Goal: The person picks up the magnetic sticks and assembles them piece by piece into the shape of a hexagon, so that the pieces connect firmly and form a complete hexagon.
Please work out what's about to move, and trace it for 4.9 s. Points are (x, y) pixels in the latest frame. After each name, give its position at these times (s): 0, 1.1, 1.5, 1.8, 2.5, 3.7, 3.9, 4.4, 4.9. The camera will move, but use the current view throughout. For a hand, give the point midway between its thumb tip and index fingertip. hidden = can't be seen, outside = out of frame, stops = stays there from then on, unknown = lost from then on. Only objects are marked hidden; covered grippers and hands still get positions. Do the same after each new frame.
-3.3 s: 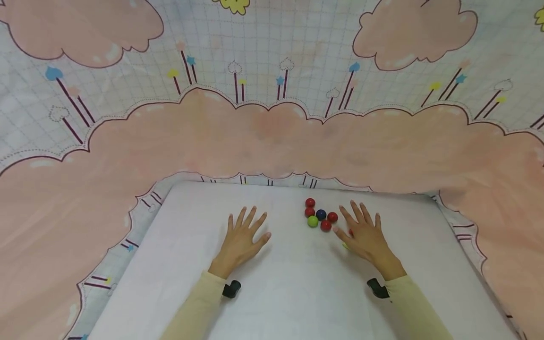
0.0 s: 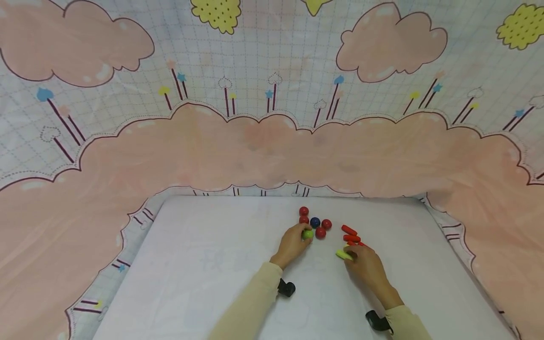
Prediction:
green ball: (308, 234) (299, 234) (293, 238) (289, 242) (281, 247) (267, 260) (265, 260) stops
yellow-green magnetic stick: (344, 255) (327, 240) (320, 238) (314, 240) (299, 247) (280, 254) stops
left hand: (306, 234) (296, 235) (290, 238) (285, 241) (276, 246) (277, 255) (275, 255) stops
right hand: (339, 255) (321, 241) (313, 240) (307, 241) (293, 248) (283, 251) (290, 247) (310, 237) (318, 231)

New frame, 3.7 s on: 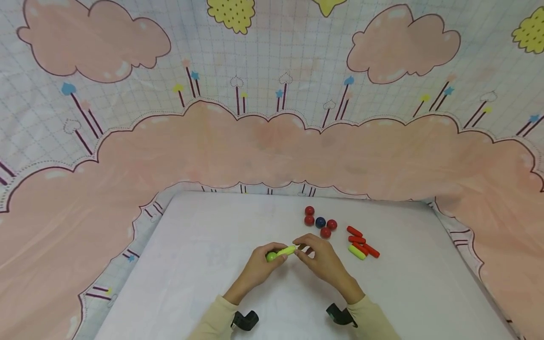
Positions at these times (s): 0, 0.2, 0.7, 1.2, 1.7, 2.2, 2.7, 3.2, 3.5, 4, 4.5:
red ball: (326, 232) (326, 232) (326, 232) (326, 232) (326, 234) (324, 238) (320, 237) (311, 238) (306, 242) (301, 245) (295, 247)
right hand: (289, 248) (295, 245) (315, 236) (323, 231) (319, 235) (317, 239) (313, 237) (305, 239) (300, 241) (294, 245) (289, 247)

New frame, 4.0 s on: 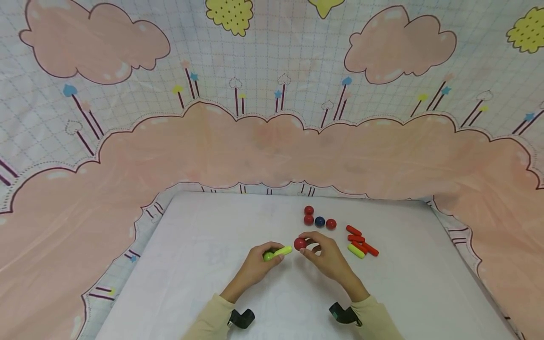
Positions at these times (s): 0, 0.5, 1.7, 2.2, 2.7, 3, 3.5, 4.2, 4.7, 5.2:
yellow-green magnetic stick: (283, 251) (280, 252) (270, 260) (271, 260) (270, 261) (271, 262) (271, 261) (270, 261) stops
red ball: (300, 244) (294, 246) (281, 253) (282, 254) (282, 255) (282, 256) (282, 255) stops
red magnetic stick: (371, 250) (371, 250) (371, 250) (371, 250) (371, 250) (371, 250) (371, 247) (366, 240) (350, 238) (328, 245)
right hand: (293, 244) (289, 246) (324, 241) (348, 239) (363, 242) (366, 245) (367, 248) (363, 241) (345, 239) (321, 247)

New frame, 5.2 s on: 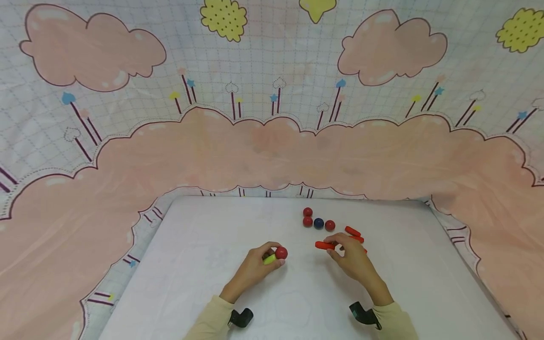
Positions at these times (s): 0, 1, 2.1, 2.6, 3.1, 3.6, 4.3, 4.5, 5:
red magnetic stick: (325, 246) (308, 247) (298, 253) (293, 257) stops
left hand: (278, 255) (282, 253) (287, 261) stops
right hand: (319, 248) (303, 249) (292, 254) (297, 249) (319, 233) (326, 227) (323, 225) (323, 227) (325, 230)

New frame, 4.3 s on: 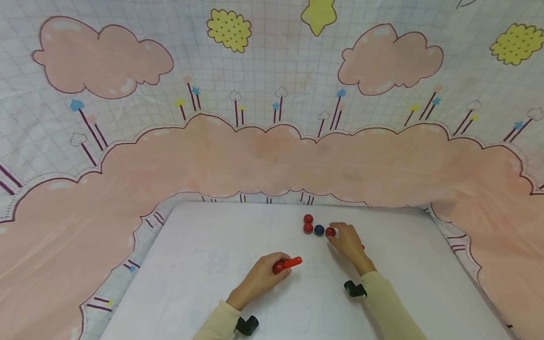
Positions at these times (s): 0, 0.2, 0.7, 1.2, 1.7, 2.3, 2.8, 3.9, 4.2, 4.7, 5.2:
red ball: (331, 231) (331, 233) (333, 236) (332, 237) (330, 237) (323, 242) (316, 247) (302, 256) (299, 257) (294, 260) (293, 262)
right hand: (324, 231) (324, 233) (326, 236) (325, 237) (323, 237) (316, 242) (309, 247) (295, 255) (292, 257) (291, 259) (298, 251)

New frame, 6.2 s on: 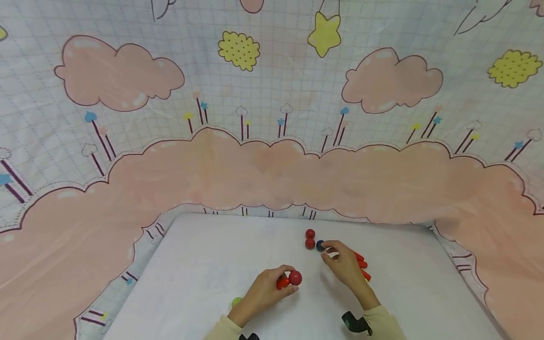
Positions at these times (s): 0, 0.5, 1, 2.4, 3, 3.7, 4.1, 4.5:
red magnetic stick: (366, 276) (366, 276) (366, 276) (366, 276) (363, 265) (356, 259) (342, 259) (334, 262)
right hand: (316, 250) (318, 243) (318, 242) (353, 261) (354, 268) (347, 261) (334, 261) (323, 265)

